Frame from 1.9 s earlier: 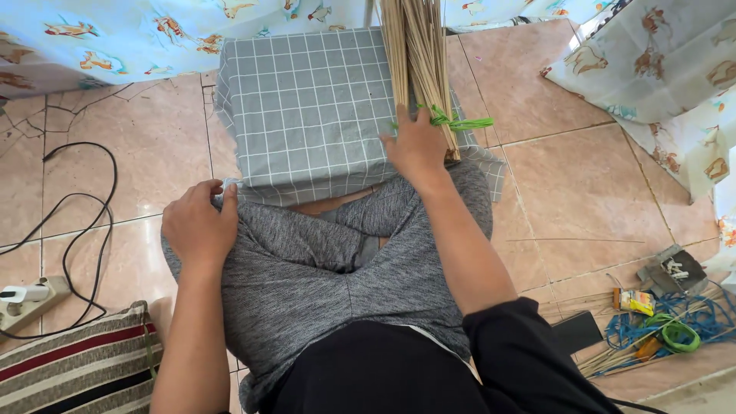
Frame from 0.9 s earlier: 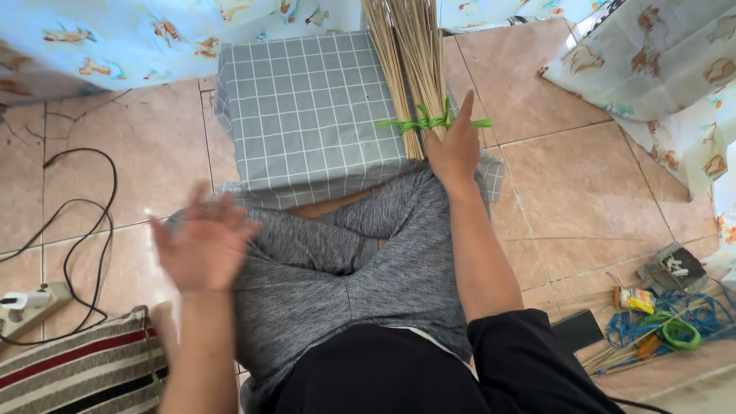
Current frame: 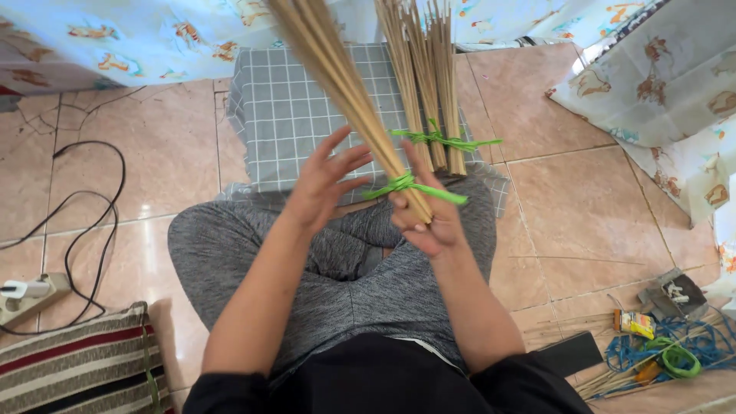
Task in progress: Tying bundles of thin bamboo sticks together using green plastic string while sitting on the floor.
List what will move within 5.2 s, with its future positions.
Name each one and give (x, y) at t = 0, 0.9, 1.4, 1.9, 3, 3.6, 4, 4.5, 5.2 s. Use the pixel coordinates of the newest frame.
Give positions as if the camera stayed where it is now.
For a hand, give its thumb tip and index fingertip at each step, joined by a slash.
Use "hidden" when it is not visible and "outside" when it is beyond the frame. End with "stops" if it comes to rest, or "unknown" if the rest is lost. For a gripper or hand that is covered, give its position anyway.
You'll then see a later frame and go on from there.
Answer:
bundle of bamboo sticks: (348, 94) (293, 83) (306, 94) (304, 88) (309, 92) (327, 93) (289, 91) (314, 83) (279, 120)
green plastic string: (405, 184) (337, 162) (339, 167) (332, 166) (325, 172) (327, 175) (319, 167) (354, 195) (397, 129)
left hand: (340, 160)/(347, 132) (333, 91)/(316, 63) (334, 94)/(320, 62) (335, 97)/(326, 72) (332, 105)/(331, 98) (353, 101)/(350, 104) (317, 80)/(320, 90) (352, 83)/(359, 115) (313, 165)/(314, 176)
right hand: (415, 178)/(408, 138) (366, 162)/(365, 151) (359, 166)/(358, 163) (351, 175)/(348, 160) (342, 168)/(335, 171) (343, 201)/(347, 201) (470, 128)/(437, 147) (353, 163)/(328, 149) (375, 73)/(404, 58)

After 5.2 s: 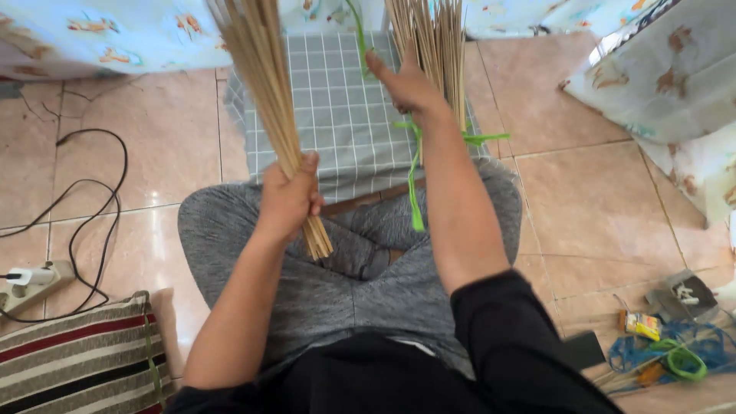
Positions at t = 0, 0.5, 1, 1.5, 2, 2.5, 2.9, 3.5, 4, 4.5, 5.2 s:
bundle of bamboo sticks: (274, 115) (303, 114) (257, 95) (260, 98) (263, 98) (263, 108) stops
bundle of bamboo sticks: (454, 75) (454, 75) (454, 75) (454, 75) (454, 75) (454, 75) (461, 70) (445, 89) (301, 101) (300, 105) (305, 112)
green plastic string: (397, 121) (368, 99) (351, 116) (355, 104) stops
green plastic string: (475, 139) (475, 139) (475, 139) (475, 139) (475, 139) (475, 139) (461, 128) (454, 150) (340, 175) (345, 181) (337, 194)
left hand: (310, 160)/(311, 171) (312, 165)/(322, 178) (273, 123)/(255, 115) (278, 131)/(250, 103) (284, 118)/(246, 104) (258, 114)/(231, 108) (253, 120)/(229, 114) (342, 126)/(336, 109) (329, 91)/(336, 90) (317, 92)/(333, 108) (330, 111)/(332, 106)
right hand: (372, 63)/(403, 46) (382, 108)/(369, 104) (373, 142)/(362, 136) (367, 147)/(359, 139) (364, 151)/(357, 141) (467, 118)/(479, 103) (469, 117)/(481, 98) (447, 130)/(434, 100) (369, 176)/(363, 155) (367, 179)/(368, 173) (366, 196)/(374, 207)

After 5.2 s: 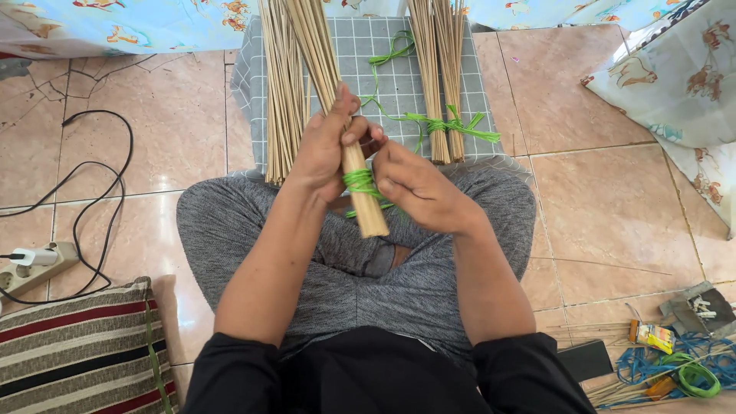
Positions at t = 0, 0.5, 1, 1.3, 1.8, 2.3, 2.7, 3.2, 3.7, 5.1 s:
bundle of bamboo sticks: (330, 98) (317, 96) (299, 86) (264, 81) (279, 101) (316, 120) (285, 118) (280, 98) (293, 84) (305, 77)
green plastic string: (360, 182) (373, 182) (374, 182) (369, 186) (418, 71) (389, 105) stops
left hand: (350, 100)/(353, 96) (326, 85)/(347, 110) (330, 89)/(341, 99) (298, 90)/(309, 96) (335, 169)/(338, 179) (339, 167)/(327, 161) (302, 150)/(285, 133) (299, 121)/(272, 92) (300, 118)/(284, 84) (280, 126)/(272, 122)
right hand: (382, 189)/(388, 200) (446, 109)/(386, 121) (351, 167)/(353, 142) (347, 177)/(340, 166) (418, 62)/(452, 23) (445, 111)/(450, 86) (445, 96)/(460, 86) (455, 125)/(473, 110) (445, 137)/(436, 127) (345, 160)/(363, 122)

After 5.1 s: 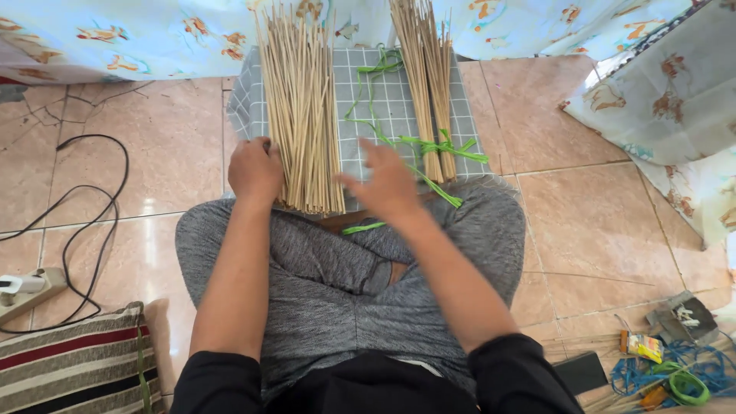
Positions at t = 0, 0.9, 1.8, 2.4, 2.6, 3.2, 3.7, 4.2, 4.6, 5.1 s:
bundle of bamboo sticks: (439, 94) (439, 94) (451, 90) (464, 77) (467, 73) (260, 108) (282, 108) (293, 117) (305, 125) (300, 125)
green plastic string: (446, 147) (446, 147) (467, 133) (487, 135) (494, 132) (403, 183) (341, 188) (329, 193) (333, 197) (333, 189)
left hand: (273, 146)/(264, 142) (323, 159)/(295, 143) (303, 141)/(281, 124) (285, 139)/(271, 129) (279, 135)/(270, 124) (354, 139)/(367, 107) (308, 93)/(325, 83) (308, 85)/(324, 80) (327, 94)/(335, 93) (315, 93)/(328, 99)
right hand: (338, 178)/(355, 140) (343, 195)/(342, 150) (464, 145)/(477, 125) (480, 153)/(522, 103) (493, 160)/(556, 97) (408, 204)/(429, 104) (365, 192)/(363, 178) (352, 196)/(353, 192) (350, 206)/(354, 187) (354, 186)/(360, 184)

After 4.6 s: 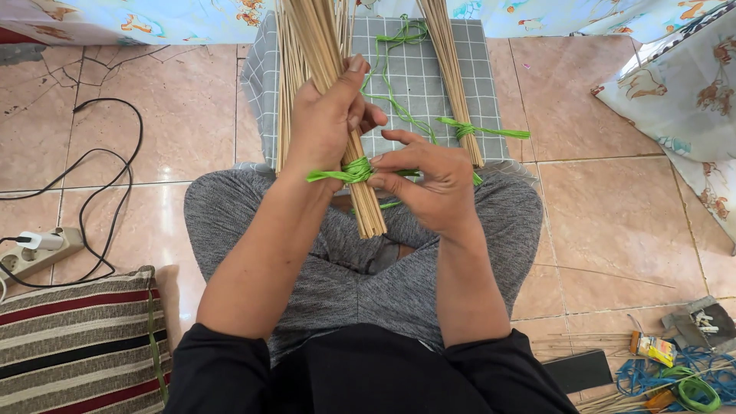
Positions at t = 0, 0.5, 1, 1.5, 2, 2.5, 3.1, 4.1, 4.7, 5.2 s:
bundle of bamboo sticks: (331, 98) (327, 98) (322, 98) (288, 95) (315, 90) (302, 76) (228, 90) (337, 116) (319, 92) (317, 87)
green plastic string: (357, 171) (356, 164) (353, 165) (337, 158) (377, 169) (370, 175) (414, 194) (400, 41) stops
left hand: (356, 66)/(364, 66) (343, 65)/(356, 72) (338, 74)/(351, 76) (292, 57)/(310, 76) (349, 86)/(363, 111) (326, 78)/(349, 102) (233, 77)/(270, 94) (351, 133)/(358, 156) (322, 95)/(316, 94) (318, 100)/(288, 59)
right hand: (370, 185)/(376, 165) (376, 165)/(383, 163) (370, 175)/(373, 168) (484, 120)/(447, 139) (384, 147)/(358, 144) (352, 173)/(344, 136) (391, 192)/(388, 188) (394, 142)/(406, 133) (397, 137)/(404, 121) (392, 143)/(401, 123)

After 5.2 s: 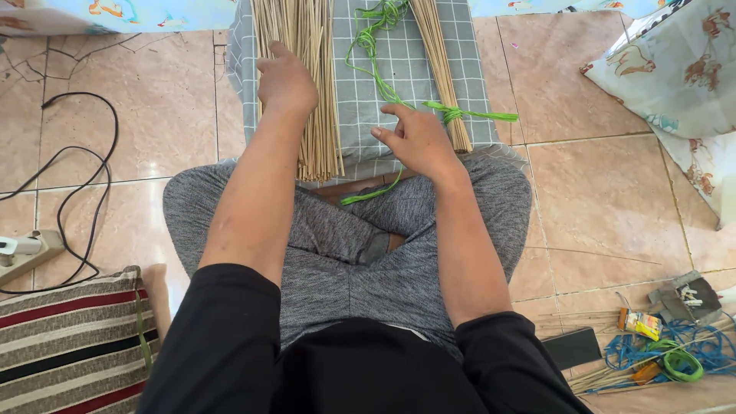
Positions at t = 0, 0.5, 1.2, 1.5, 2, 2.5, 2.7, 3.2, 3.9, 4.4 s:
bundle of bamboo sticks: (438, 64) (438, 64) (438, 64) (438, 64) (438, 64) (448, 58) (453, 59) (475, 60) (319, 61) (313, 68)
green plastic string: (453, 113) (453, 113) (453, 113) (453, 113) (453, 113) (464, 106) (467, 105) (495, 114) (388, 144) (347, 142)
left hand: (300, 88)/(266, 45) (302, 87)/(271, 53) (282, 81)/(285, 83) (269, 72)/(258, 61) (244, 88)/(242, 85) (252, 91)/(249, 89) (254, 92)/(252, 91) (251, 92)/(250, 90) (328, 129)/(354, 75) (341, 85)/(352, 75)
right hand: (378, 132)/(386, 110) (379, 133)/(385, 110) (378, 133)/(387, 109) (393, 125)/(400, 98) (480, 114)/(495, 95) (458, 120)/(472, 103) (462, 117)/(472, 105) (486, 126)/(500, 108) (378, 163)/(390, 117) (369, 155)/(378, 129)

